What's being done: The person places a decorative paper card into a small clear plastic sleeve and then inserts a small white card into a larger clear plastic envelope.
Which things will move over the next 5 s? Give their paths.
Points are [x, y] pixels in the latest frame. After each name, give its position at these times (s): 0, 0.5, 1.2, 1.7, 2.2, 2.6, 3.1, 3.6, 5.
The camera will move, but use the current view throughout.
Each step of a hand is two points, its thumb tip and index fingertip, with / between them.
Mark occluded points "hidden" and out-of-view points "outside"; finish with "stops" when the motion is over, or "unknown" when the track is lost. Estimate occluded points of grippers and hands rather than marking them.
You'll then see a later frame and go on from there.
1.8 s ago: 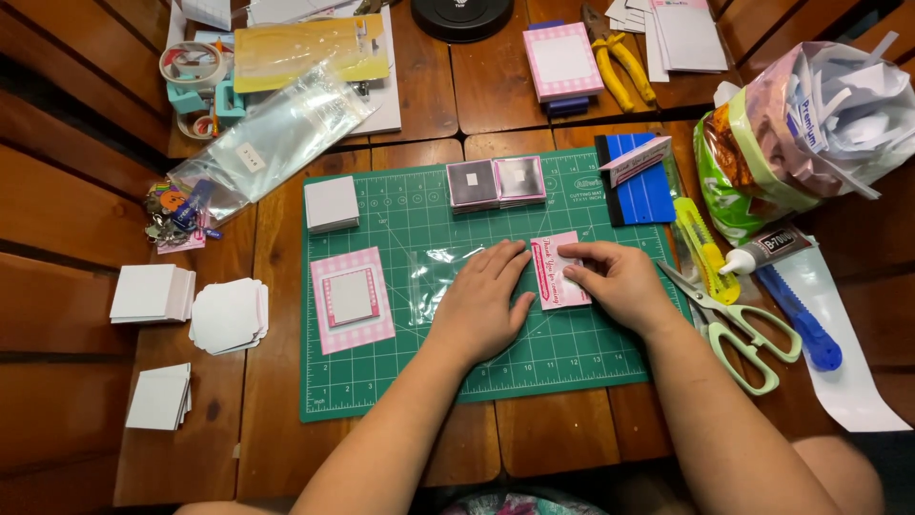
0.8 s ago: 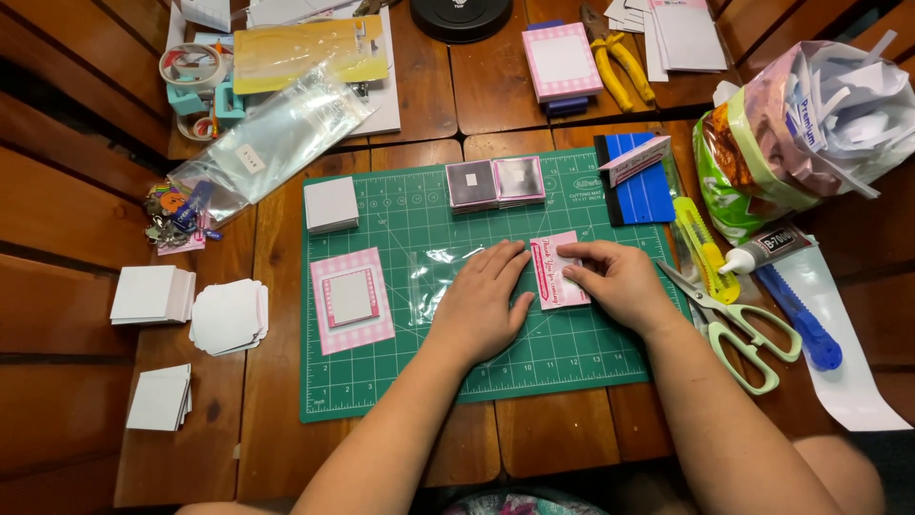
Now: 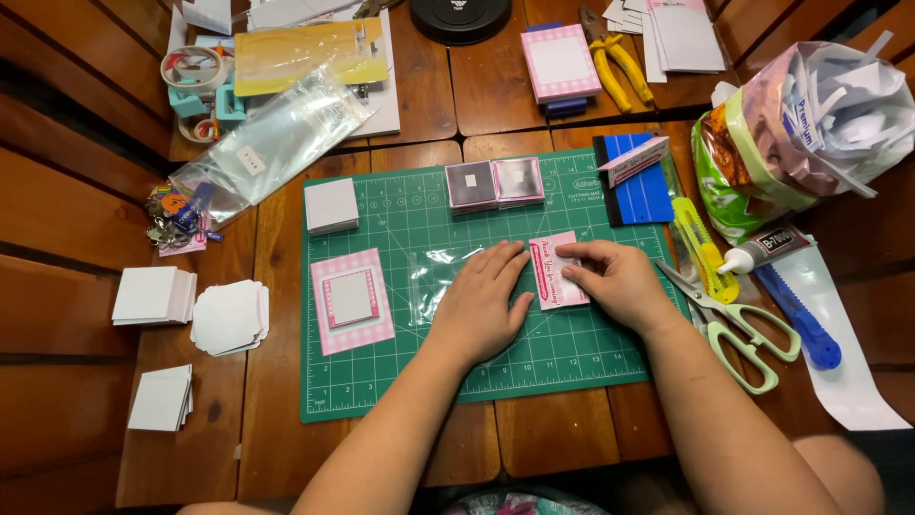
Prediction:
pink printed header card: [558, 270] [557, 271] [556, 271] [555, 270] [556, 270] [556, 270] [558, 262] [531, 271] [533, 269]
clear plastic sleeve: [446, 282] [446, 282] [445, 281] [445, 281] [446, 282] [444, 280] [449, 263] [490, 285] [440, 291]

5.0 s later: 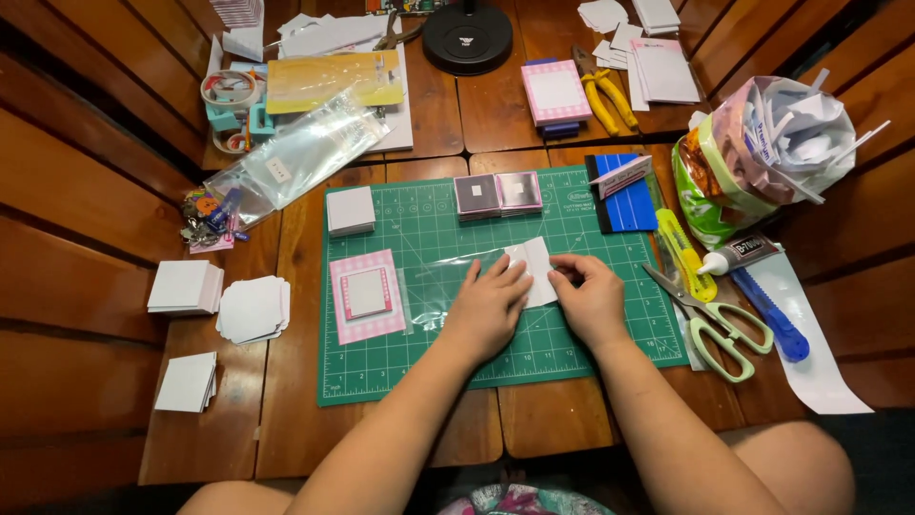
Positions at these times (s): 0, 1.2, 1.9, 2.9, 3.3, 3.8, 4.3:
left hand: [527, 300]/[537, 281] [535, 301]/[525, 260] stops
right hand: [553, 274]/[552, 259] [537, 267]/[541, 241] [674, 227]/[674, 225] [791, 135]/[793, 132] [840, 125]/[830, 114] [794, 140]/[778, 140] [879, 121]/[867, 102]

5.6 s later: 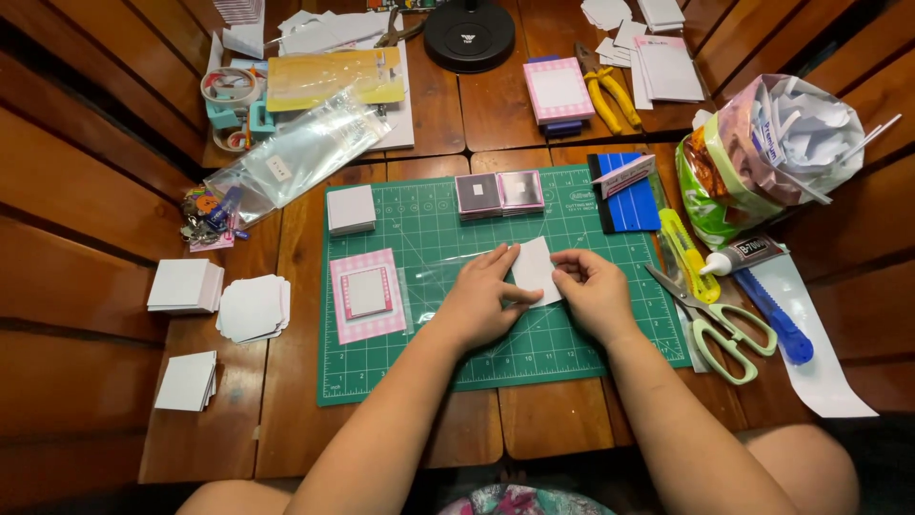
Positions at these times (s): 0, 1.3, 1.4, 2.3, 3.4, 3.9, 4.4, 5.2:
left hand: [525, 307]/[538, 300] [527, 298]/[527, 271] [520, 292]/[522, 266] [503, 284]/[504, 269] [504, 283]/[508, 269] [508, 285]/[514, 261] stops
right hand: [555, 273]/[553, 256] [540, 280]/[531, 266] [539, 281]/[529, 268] [533, 281]/[523, 269] stops

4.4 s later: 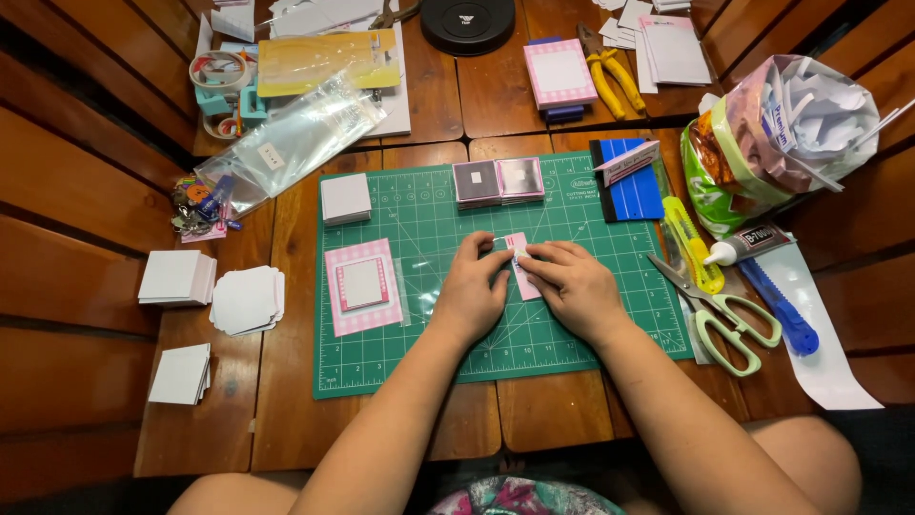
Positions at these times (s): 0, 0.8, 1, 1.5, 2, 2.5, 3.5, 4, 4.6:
left hand: [505, 275]/[511, 254] [505, 275]/[512, 255] [505, 276]/[512, 256] [526, 290]/[517, 260] [525, 291]/[505, 223] [527, 293]/[500, 227] [532, 265]/[519, 238] [527, 240]/[507, 229] [531, 245]/[503, 227]
right hand: [529, 275]/[520, 264] [528, 274]/[520, 264] [528, 274]/[520, 264] [531, 283]/[520, 269] [530, 266]/[513, 246] [529, 268]/[513, 245] [542, 331]/[528, 301] stops

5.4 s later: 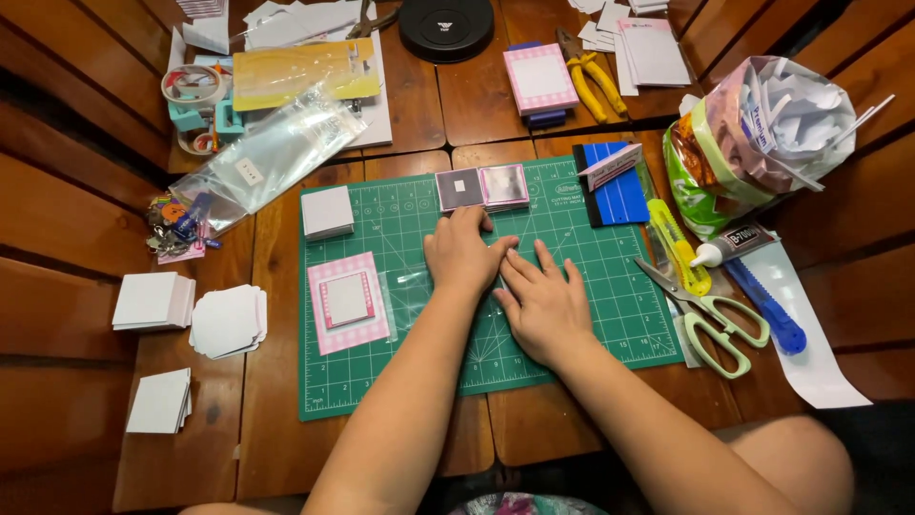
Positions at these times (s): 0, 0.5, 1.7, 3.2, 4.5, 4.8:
pink printed header card: [505, 275] [511, 274] [509, 283] [491, 247] [496, 246] [505, 251]
clear plastic sleeve: [413, 296] [417, 295] [464, 313] [496, 317] [499, 316] [505, 324]
left hand: [513, 242]/[487, 233] [504, 231]/[485, 232] [503, 284]/[507, 259] [467, 265]/[462, 244] [456, 274]/[456, 225] [460, 279]/[457, 226]
right hand: [498, 293]/[499, 260] [517, 340]/[515, 312] [537, 335]/[538, 328] [523, 246]/[528, 249] [529, 241]/[530, 247] [531, 244]/[534, 246]

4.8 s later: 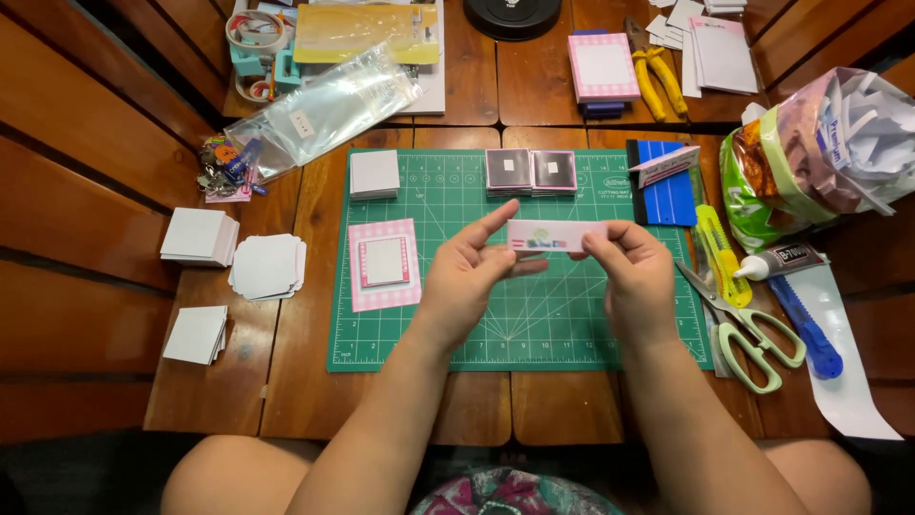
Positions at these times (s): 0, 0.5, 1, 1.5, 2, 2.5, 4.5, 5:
pink printed header card: [558, 236] [618, 270] [621, 278] [619, 281] [617, 280] [617, 279] [509, 206] [533, 229]
clear plastic sleeve: [548, 309] [588, 348] [590, 347] [593, 382] [594, 382] [588, 376] [544, 269] [539, 290]
left hand: [510, 258]/[513, 205] [563, 297]/[561, 224] [568, 309]/[573, 238] [567, 311]/[571, 242] [566, 310]/[569, 239] [564, 309]/[565, 235] [489, 210]/[486, 202] [530, 220]/[529, 214]
right hand: [584, 232]/[587, 236] [638, 265]/[649, 268] [646, 275]/[659, 282] [643, 277]/[654, 282] [639, 276]/[650, 277] [639, 274]/[650, 273] [750, 218]/[797, 152] [537, 224]/[542, 203]

